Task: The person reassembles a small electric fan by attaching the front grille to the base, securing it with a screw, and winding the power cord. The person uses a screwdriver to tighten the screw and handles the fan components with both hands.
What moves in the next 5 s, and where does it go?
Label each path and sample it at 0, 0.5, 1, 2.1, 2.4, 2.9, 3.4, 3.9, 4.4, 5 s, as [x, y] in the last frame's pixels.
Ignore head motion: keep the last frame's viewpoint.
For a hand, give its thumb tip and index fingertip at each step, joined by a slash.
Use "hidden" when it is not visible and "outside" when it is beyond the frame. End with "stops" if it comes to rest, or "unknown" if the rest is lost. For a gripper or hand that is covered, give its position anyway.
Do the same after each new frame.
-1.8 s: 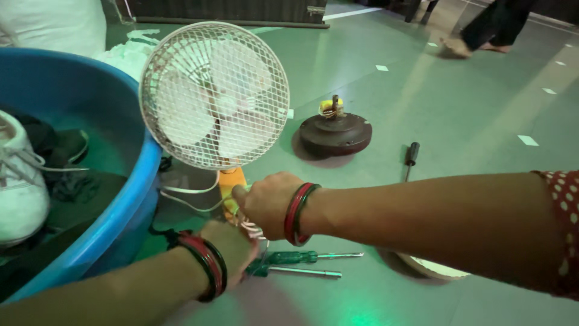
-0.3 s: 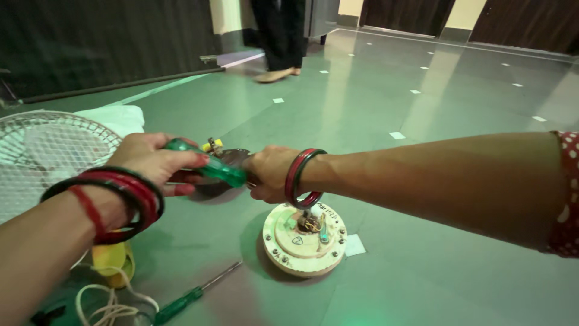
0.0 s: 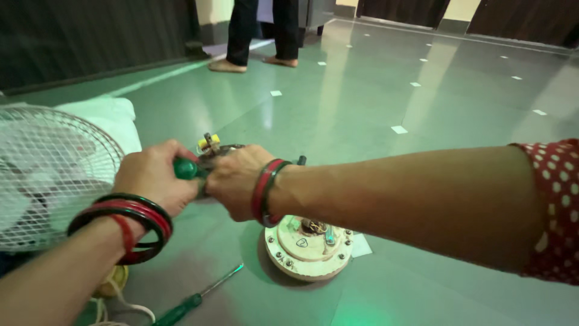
green-handled socket driver with thick shaft: [201, 172] [239, 230] [264, 217] stops
slim green-handled screwdriver: [197, 298] [225, 255] [237, 266] [292, 245] [311, 237] [321, 243] [335, 242] hidden hidden hidden
round cream fan motor housing: [309, 242] [309, 242] [309, 242] [309, 242] [309, 242] [309, 242] [306, 230] [302, 209] stops
left hand: [198, 183]/[188, 161] [239, 264]/[225, 244] [234, 268]/[231, 258] [264, 220]/[266, 229] [283, 257]/[284, 239] [293, 265]/[295, 251] [304, 260]/[304, 252] [307, 225]/[287, 219] [302, 239]/[302, 225] [304, 241]/[304, 221]
right hand: [242, 199]/[236, 195] [262, 266]/[245, 264] [272, 269]/[270, 264] [292, 221]/[288, 215] [313, 231]/[311, 227] [316, 236]/[318, 230] [326, 232]/[326, 222] [323, 217]/[325, 210] [322, 213]/[327, 208] [324, 219]/[327, 210]

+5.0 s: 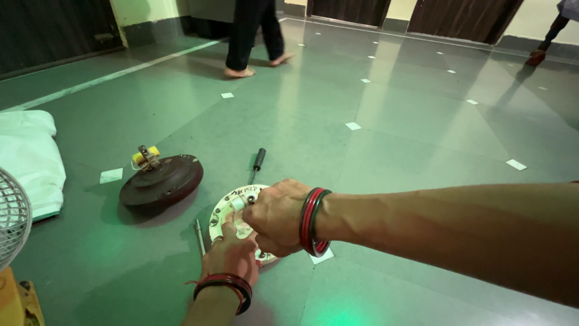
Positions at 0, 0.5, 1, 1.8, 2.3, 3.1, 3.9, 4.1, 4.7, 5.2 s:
slim green-handled screwdriver: hidden hidden hidden [265, 242] [261, 222] [262, 226] [262, 230] stops
left hand: [256, 260]/[255, 238] [256, 260]/[252, 239] [265, 257]/[254, 246] [265, 252]/[259, 242] [269, 281]/[253, 238] [251, 283]/[258, 234] stops
right hand: [267, 238]/[271, 226] [266, 237]/[271, 227] [266, 245]/[268, 234] [275, 229]/[268, 219] [263, 213]/[257, 201] [264, 219]/[254, 209] [266, 225]/[255, 216] [261, 223]/[255, 212] stops

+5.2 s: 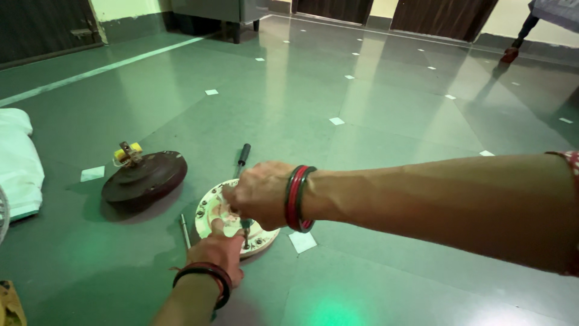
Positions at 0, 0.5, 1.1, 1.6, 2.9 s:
slim green-handled screwdriver: [246, 224] [244, 233] [257, 212] [240, 222] [238, 212]
left hand: [236, 277]/[241, 239] [256, 253]/[239, 241] [264, 223]/[259, 203] [244, 226]/[246, 218] [247, 221]/[236, 206]
right hand: [246, 215]/[238, 201] [243, 232]/[234, 215] [258, 207]/[251, 194] [242, 206]/[237, 196] [239, 205]/[232, 194]

